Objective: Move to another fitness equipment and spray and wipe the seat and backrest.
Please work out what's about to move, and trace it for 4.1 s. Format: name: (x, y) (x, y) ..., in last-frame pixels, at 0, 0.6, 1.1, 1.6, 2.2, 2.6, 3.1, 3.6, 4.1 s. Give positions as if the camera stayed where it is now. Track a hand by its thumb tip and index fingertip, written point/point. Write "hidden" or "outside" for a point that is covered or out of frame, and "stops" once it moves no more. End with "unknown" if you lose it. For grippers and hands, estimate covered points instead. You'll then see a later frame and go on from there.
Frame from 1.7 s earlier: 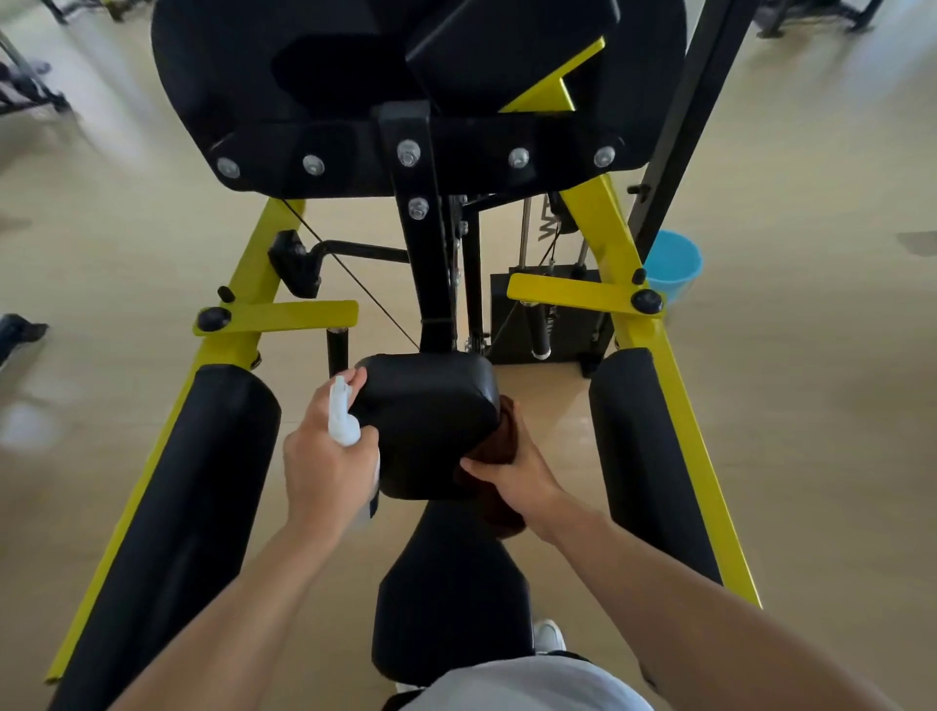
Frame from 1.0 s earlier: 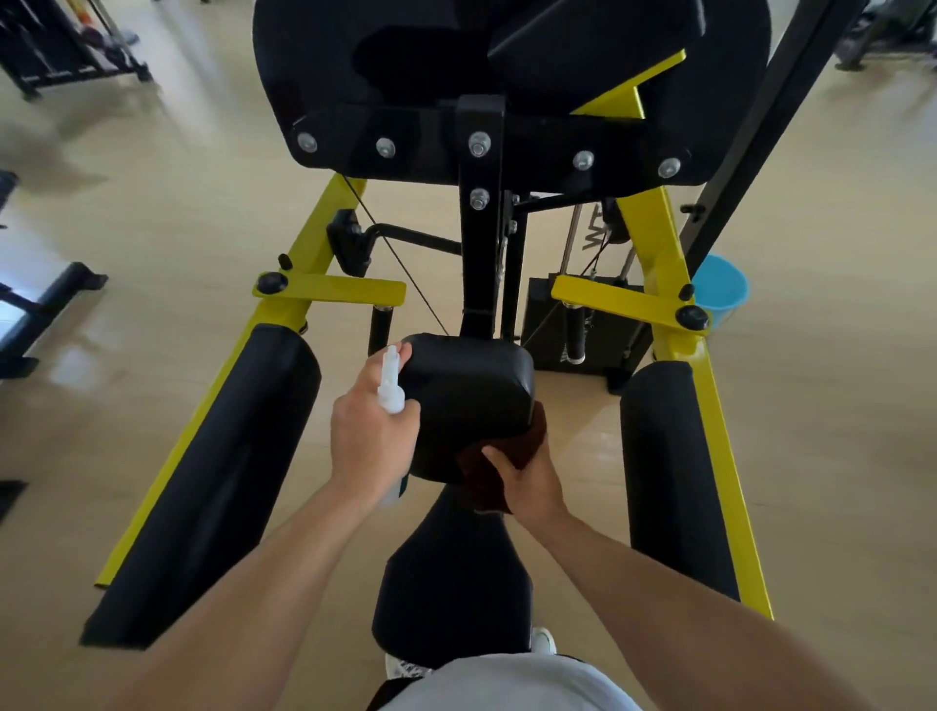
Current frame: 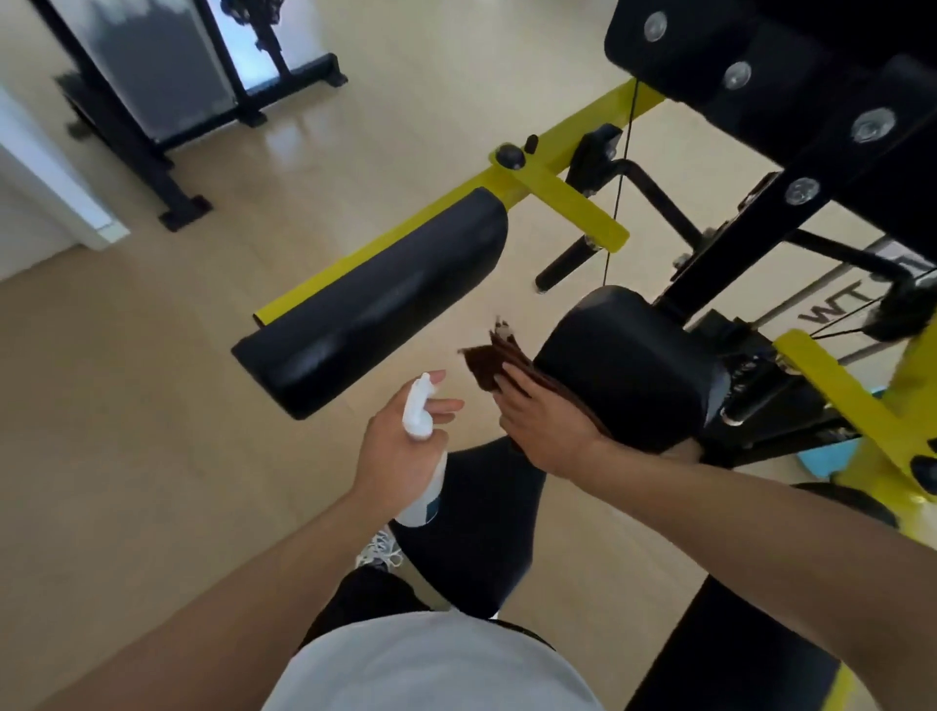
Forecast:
white spray bottle: (420, 457) (433, 454) (462, 378) (471, 385) (441, 441) (407, 487) (387, 540) (421, 486) (424, 440)
brown cleaning cloth: (509, 374) (517, 543) (513, 439) (519, 438) (514, 470) (502, 508) (484, 531) (499, 527) (498, 505)
left hand: (430, 443)/(451, 383) (437, 427)/(452, 367) (474, 320)/(464, 276) (488, 330)/(484, 305) (442, 390)/(440, 369) (392, 429)/(383, 404) (371, 475)/(361, 459) (433, 429)/(434, 408) (440, 392)/(451, 354)
right hand: (524, 436)/(505, 402) (513, 467)/(506, 494) (534, 396)/(498, 402) (532, 384)/(505, 405) (549, 415)/(512, 435) (539, 451)/(506, 471) (510, 473)/(479, 497) (516, 473)/(484, 496) (513, 470)/(489, 478)

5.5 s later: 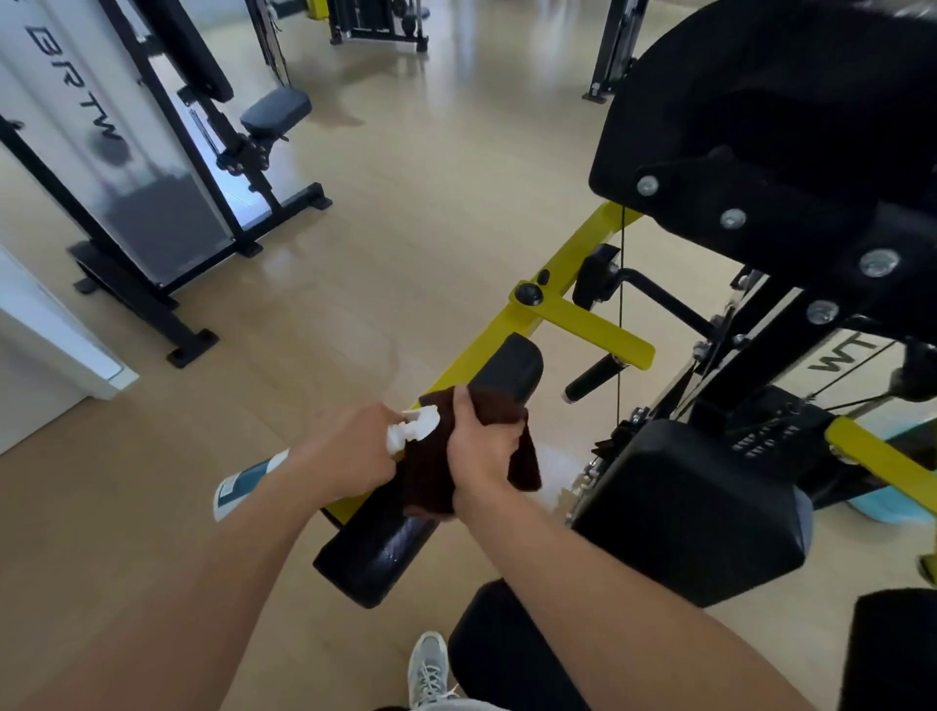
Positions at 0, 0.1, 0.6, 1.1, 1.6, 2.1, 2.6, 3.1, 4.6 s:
white spray bottle: (300, 466) (295, 470) (294, 471) (317, 506) (291, 547) (241, 576) (210, 590) (179, 630) outside
brown cleaning cloth: (461, 447) (494, 399) (476, 453) (501, 382) (407, 512) (340, 587) (378, 559) (419, 660) outside
left hand: (377, 459)/(393, 454) (376, 457)/(398, 443) (374, 456)/(378, 452) (351, 466)/(364, 445) (325, 491)/(353, 458) (289, 530)/(305, 501) (254, 542)/(279, 509) (269, 583)/(293, 572) outside
right hand: (460, 378)/(512, 411) (497, 344)/(537, 379) (460, 395)/(513, 415) (515, 340)/(532, 346) (414, 447)/(466, 456) (355, 536)/(428, 529) (385, 511)/(439, 502) (475, 641)/(454, 640) outside

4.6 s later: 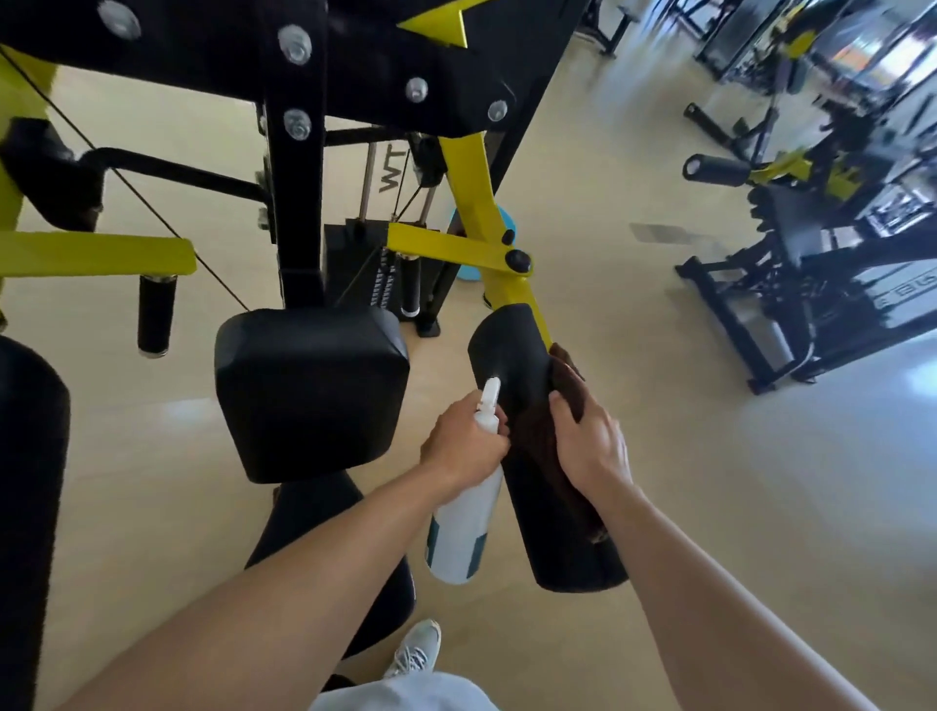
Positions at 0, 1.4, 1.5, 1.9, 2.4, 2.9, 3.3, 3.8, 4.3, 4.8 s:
white spray bottle: (468, 498) (469, 561) (464, 555) (460, 537) (438, 528) (397, 540) (398, 532) (394, 529) (420, 549) (401, 534)
brown cleaning cloth: (564, 437) (606, 525) (602, 520) (603, 504) (573, 482) (530, 336) (515, 538) (509, 335) (552, 480) (503, 343)
left hand: (501, 441)/(503, 427) (519, 524)/(535, 499) (514, 517)/(529, 497) (483, 476)/(486, 462) (471, 472)/(475, 431) (433, 485)/(446, 445) (439, 471)/(449, 439) (434, 468)/(440, 419) (459, 492)/(470, 449) (436, 480)/(445, 437)
right hand: (558, 391)/(560, 356) (633, 476)/(601, 496) (629, 480)/(601, 494) (573, 497)/(602, 477) (541, 504)/(565, 448) (479, 357)/(492, 315) (523, 586)/(526, 579) (473, 366)/(478, 314) (516, 501)/(571, 427) (469, 372)/(475, 349)

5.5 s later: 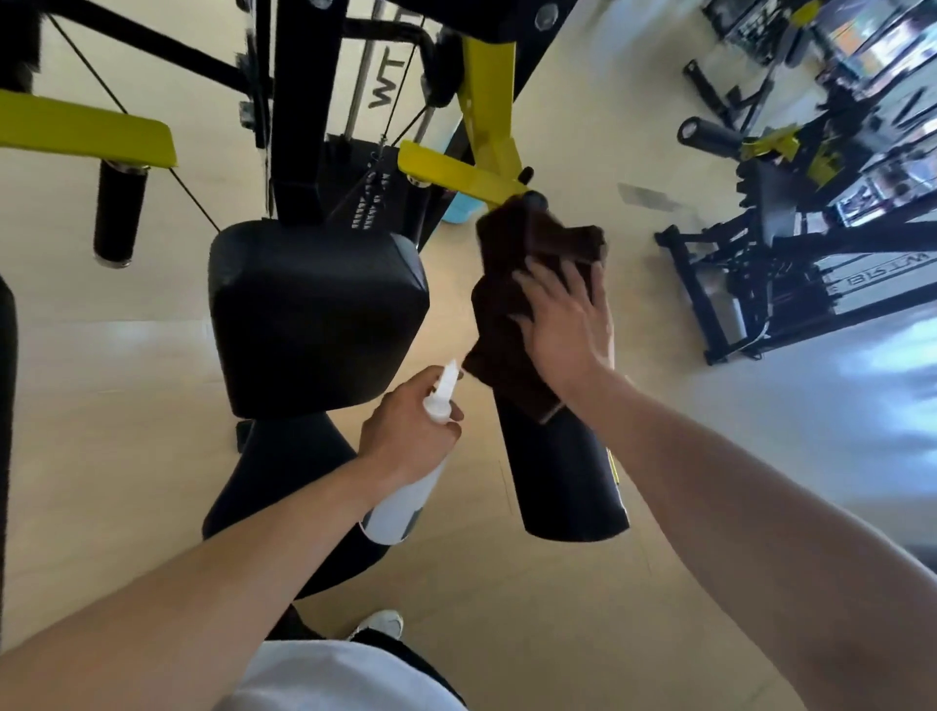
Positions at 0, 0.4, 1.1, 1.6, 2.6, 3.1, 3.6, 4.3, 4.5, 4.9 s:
white spray bottle: (410, 472) (403, 503) (444, 617) (449, 558) (389, 524) (365, 594) (381, 619) (261, 568) (182, 505) (152, 489)
brown cleaning cloth: (530, 301) (510, 304) (571, 485) (547, 414) (498, 327) (474, 596) (462, 603) (343, 442) (313, 400) (304, 407)
left hand: (447, 427)/(463, 381) (439, 452)/(448, 409) (469, 550)/(467, 504) (475, 506)/(479, 452) (425, 471)/(433, 417) (373, 526)/(360, 483) (398, 546)/(385, 516) (280, 494)/(243, 422) (205, 429)/(177, 349) (182, 411)/(159, 344)
right hand: (519, 313)/(515, 272) (491, 269)/(514, 227) (550, 522)/(567, 457) (527, 423)/(544, 348) (473, 357)/(479, 326) (453, 577)/(459, 567) (465, 564)/(460, 549) (402, 402)/(354, 404) (314, 352)/(340, 374) (366, 376)/(350, 376)

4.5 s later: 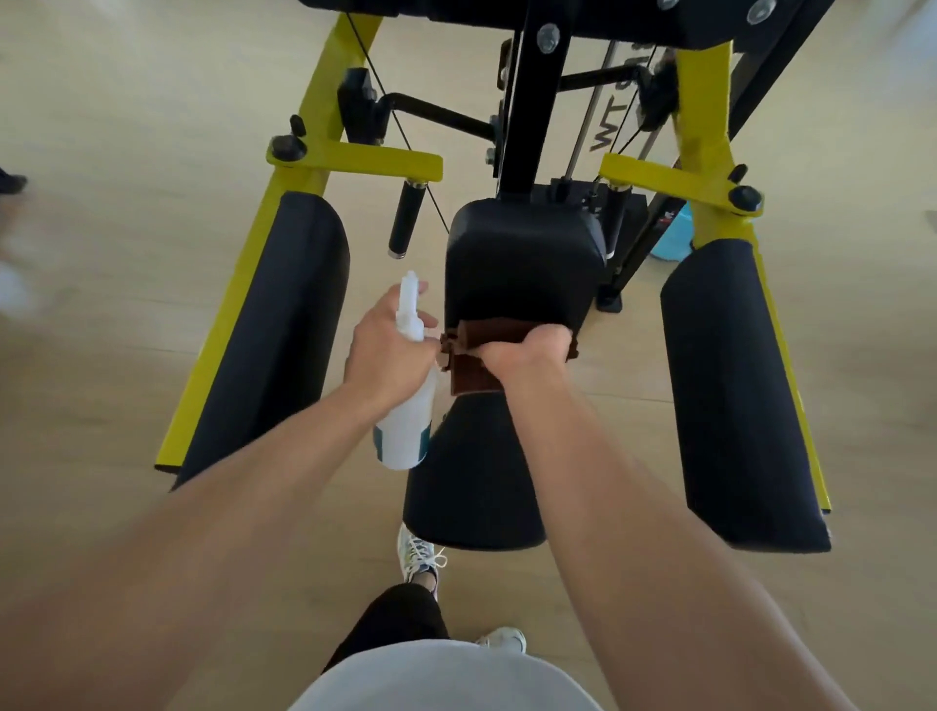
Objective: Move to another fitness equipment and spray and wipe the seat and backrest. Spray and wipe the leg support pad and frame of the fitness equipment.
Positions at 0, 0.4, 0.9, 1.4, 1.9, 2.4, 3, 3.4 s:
white spray bottle: (407, 388) (393, 378) (396, 354) (385, 313) (421, 437) (491, 558) (444, 625) (476, 605)
brown cleaning cloth: (501, 352) (493, 355) (540, 167) (484, 209) (512, 478) (571, 478) (561, 529) (583, 561)
left hand: (429, 339)/(423, 285) (418, 330)/(413, 286) (414, 306)/(414, 258) (392, 275)/(384, 225) (426, 415)/(413, 374) (496, 507)/(493, 491) (455, 582)/(463, 568) (483, 595)/(483, 579)
right hand: (507, 308)/(524, 339) (544, 333)/(532, 340) (462, 204)/(491, 170) (417, 221)/(446, 213) (523, 428)/(521, 447) (582, 451)/(577, 465) (579, 503)/(574, 524) (604, 547)/(600, 545)

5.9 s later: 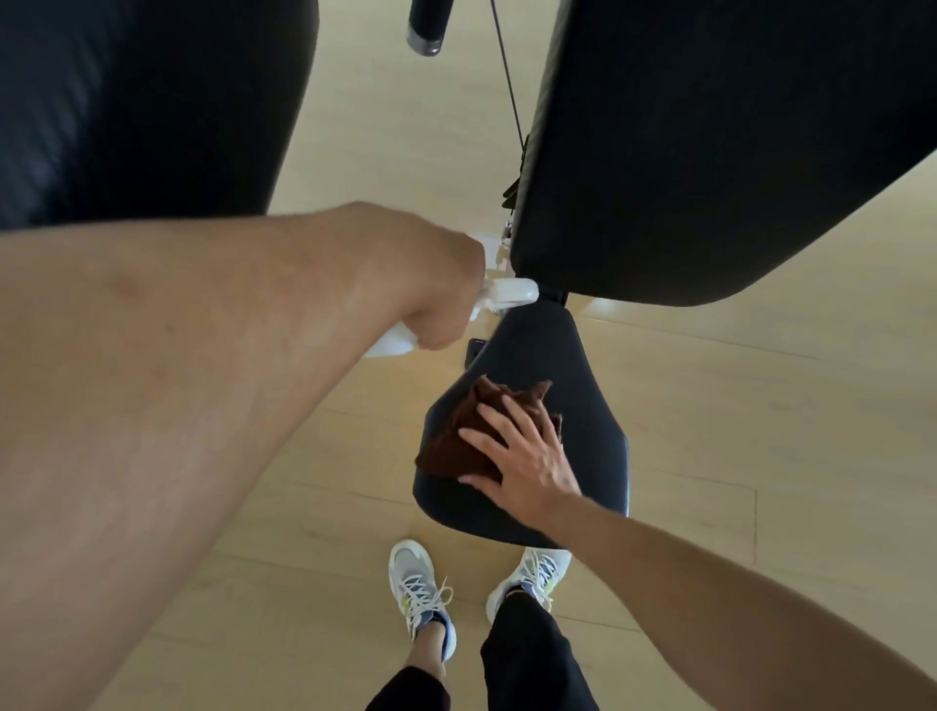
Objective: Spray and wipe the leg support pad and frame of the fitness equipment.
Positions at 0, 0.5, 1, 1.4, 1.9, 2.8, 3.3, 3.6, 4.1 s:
white spray bottle: hidden hidden (488, 307) (417, 421) (415, 495) (354, 556) (432, 475) (494, 438) (539, 409)
brown cleaning cloth: (483, 430) (436, 393) (489, 448) (511, 310) (414, 417) (426, 475) (557, 471) (552, 360) (594, 401)
right hand: (467, 477)/(466, 434) (405, 424)/(425, 416) (466, 487)/(471, 440) (483, 325)/(498, 304) (405, 420)/(432, 409) (435, 544)/(420, 528) (522, 494)/(549, 454) (543, 360)/(573, 330) (592, 391)/(604, 384)

